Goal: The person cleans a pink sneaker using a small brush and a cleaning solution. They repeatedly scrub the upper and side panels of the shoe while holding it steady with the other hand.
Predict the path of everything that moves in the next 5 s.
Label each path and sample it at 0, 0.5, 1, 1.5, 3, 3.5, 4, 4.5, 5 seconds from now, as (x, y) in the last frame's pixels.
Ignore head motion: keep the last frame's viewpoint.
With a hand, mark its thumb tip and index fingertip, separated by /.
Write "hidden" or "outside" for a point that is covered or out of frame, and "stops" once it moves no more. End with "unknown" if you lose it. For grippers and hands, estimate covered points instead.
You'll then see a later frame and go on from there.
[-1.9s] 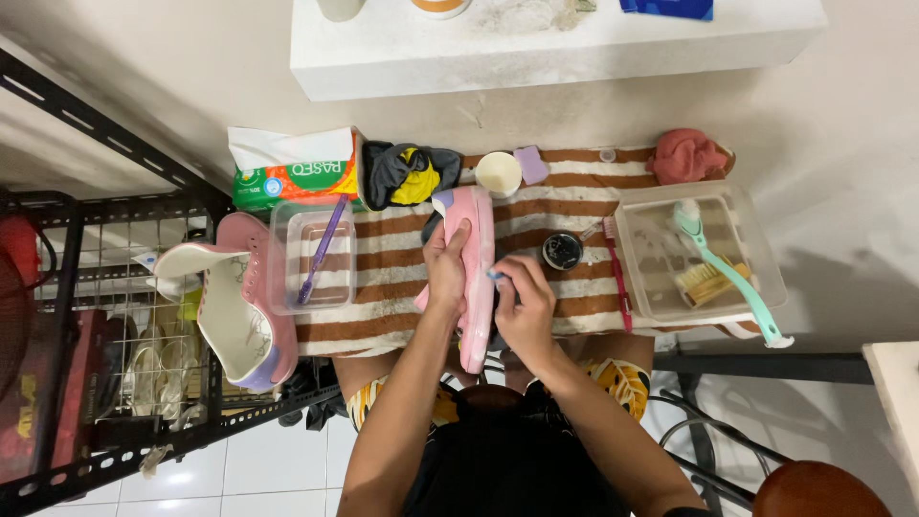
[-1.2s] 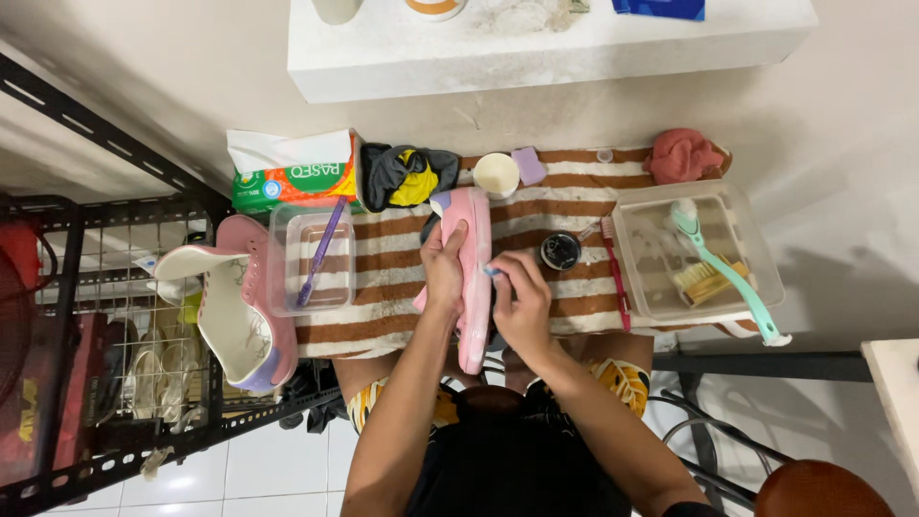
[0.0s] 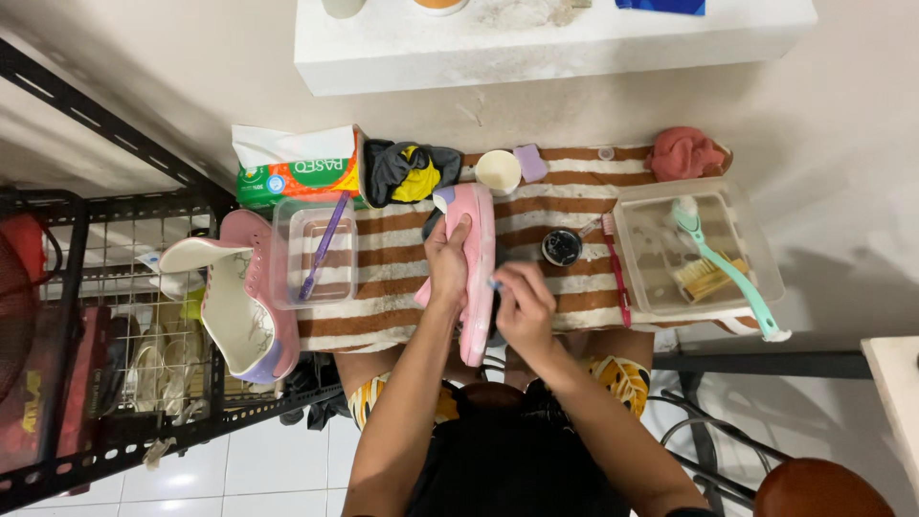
small blue scrubbing brush: (495, 284) (492, 295) (494, 318) (491, 312) (490, 331) (495, 276) (487, 315) (497, 268) (491, 304)
right hand: (503, 274)/(490, 279) (500, 291)/(489, 293) (502, 309)/(488, 313) (500, 303)/(488, 306) (495, 320)/(484, 326) (505, 270)/(493, 278) (499, 307)/(482, 313) (510, 265)/(494, 267) (491, 309)/(486, 309)

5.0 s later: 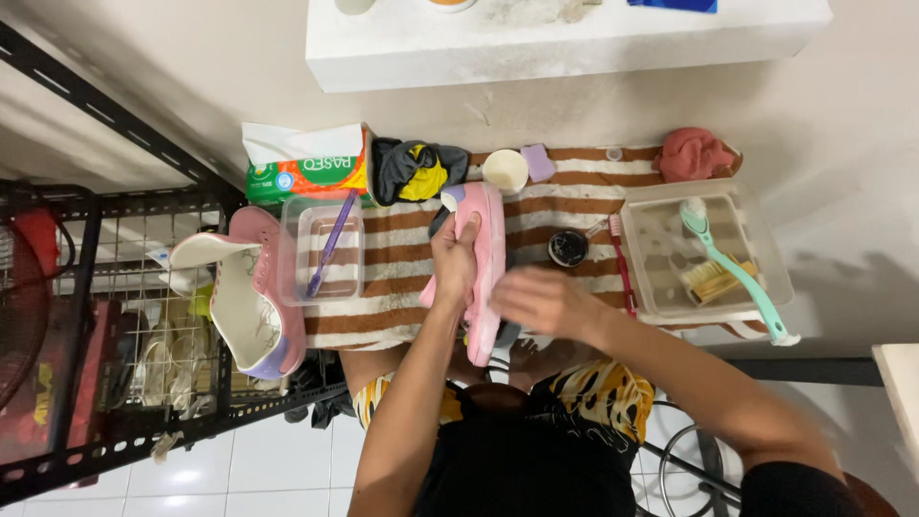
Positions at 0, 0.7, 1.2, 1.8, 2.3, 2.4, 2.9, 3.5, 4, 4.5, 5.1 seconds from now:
small blue scrubbing brush: (495, 302) (497, 295) (496, 295) (490, 317) (498, 271) (482, 348) (496, 278) (488, 321) (488, 328) (488, 331) (493, 302)
right hand: (496, 307)/(491, 307) (501, 303)/(491, 301) (505, 302)/(494, 302) (498, 324)/(488, 323) (507, 278)/(500, 276) (483, 354)/(479, 354) (506, 302)/(495, 287) (486, 330)/(485, 327) (489, 330)/(485, 330) (498, 343)/(489, 338) (493, 307)/(491, 306)

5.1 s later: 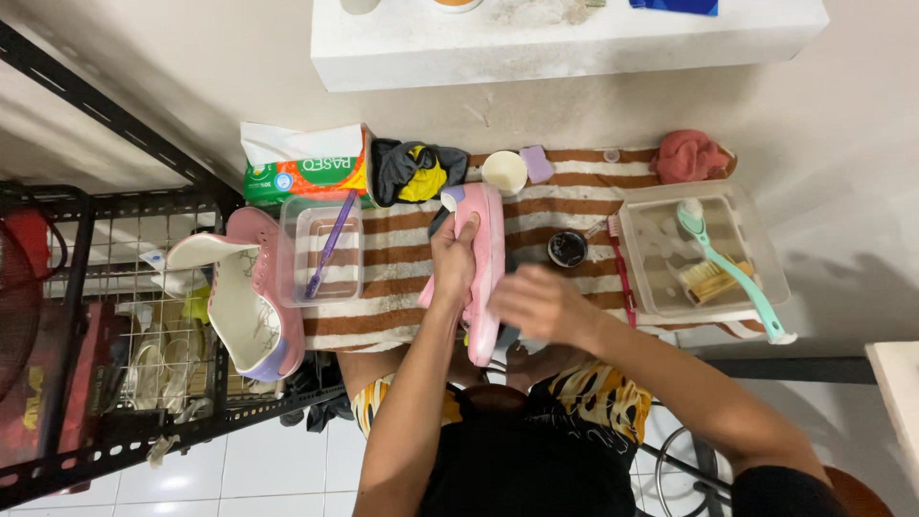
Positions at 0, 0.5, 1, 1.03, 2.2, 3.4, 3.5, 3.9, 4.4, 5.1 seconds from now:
small blue scrubbing brush: (494, 304) (477, 357) (499, 284) (496, 304) (500, 242) (500, 252) (500, 229) (499, 224) (499, 224) (495, 210)
right hand: (495, 310)/(493, 308) (478, 369)/(480, 369) (509, 286)/(493, 285) (506, 297)/(491, 297) (508, 233)/(494, 241) (507, 248)/(495, 248) (508, 223)/(495, 224) (504, 228)/(497, 221) (503, 224)/(497, 222) (498, 208)/(488, 211)

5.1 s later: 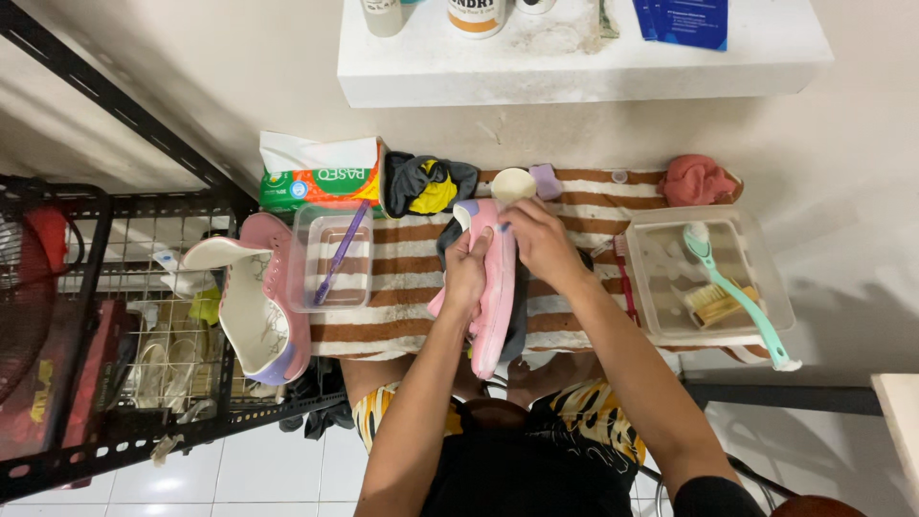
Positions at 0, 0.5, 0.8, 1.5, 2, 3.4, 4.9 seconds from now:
small blue scrubbing brush: (505, 225) (506, 260) (512, 221) (507, 292) (512, 243) (515, 275) (506, 255)
right hand: (509, 223)/(499, 226) (513, 253)/(502, 257) (520, 215)/(511, 216) (513, 284)/(500, 292) (519, 243)/(510, 239) (520, 269)/(511, 268) (514, 251)/(503, 249)

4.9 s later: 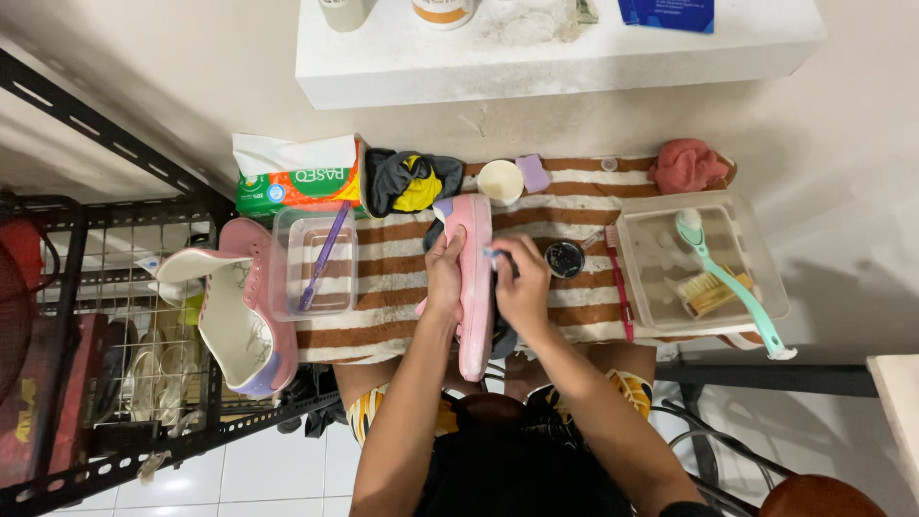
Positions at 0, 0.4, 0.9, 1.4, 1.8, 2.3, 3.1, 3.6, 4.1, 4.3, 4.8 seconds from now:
pink sneaker: (470, 283) (471, 283) (470, 280) (487, 281) (497, 293) (486, 298) (436, 321) (450, 330) (472, 288) (488, 289) (497, 289)
small blue scrubbing brush: (491, 254) (497, 223) (492, 270) (534, 311) (572, 342) (541, 300) hidden hidden (516, 206) (526, 257) (528, 323)
dark grey cloth: (503, 327) (503, 327) (503, 327) (503, 327) (503, 327) (503, 327) (488, 291) (495, 293) (466, 189) stops
left hand: (463, 228)/(465, 221) (464, 228)/(466, 223) (461, 226)/(463, 221) (456, 220)/(469, 224) (453, 237)/(455, 235) (498, 269)/(430, 208) (397, 277)/(397, 243) (423, 285)/(427, 249) (465, 244)/(464, 214) (479, 242)/(483, 207) (500, 249)/(506, 208)
right hand: (500, 249)/(488, 248) (500, 225)/(492, 218) (495, 272)/(489, 270) (540, 311)/(540, 307) (584, 339)/(581, 333) (550, 296)/(548, 287) (458, 177)/(464, 162) (444, 177)/(451, 167) (520, 202)/(515, 191) (528, 256)/(519, 246) (537, 317)/(525, 321)

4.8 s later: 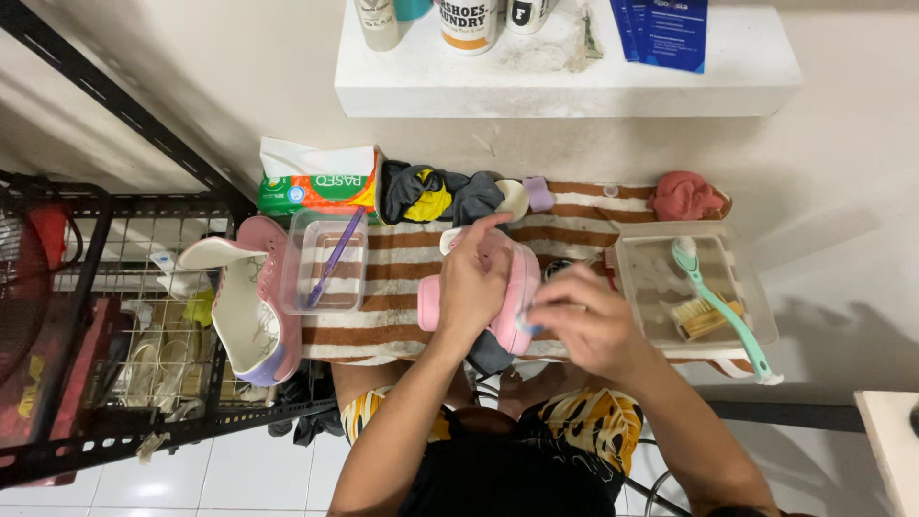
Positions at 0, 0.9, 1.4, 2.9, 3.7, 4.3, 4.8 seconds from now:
small blue scrubbing brush: (527, 323) (522, 347) (527, 338) (521, 310) (521, 270) (520, 290) (511, 323)
left hand: (505, 254)/(513, 217) (519, 246)/(537, 234) (513, 252)/(534, 239) (507, 258)/(530, 248) (502, 257)/(524, 241) (496, 255)/(521, 242) (489, 247)/(515, 236)
right hand: (535, 317)/(524, 321) (524, 343)/(508, 343) (535, 330)/(510, 332) (532, 320)/(516, 316) (535, 270)/(518, 269) (536, 294)/(517, 291) (521, 333)/(504, 326)

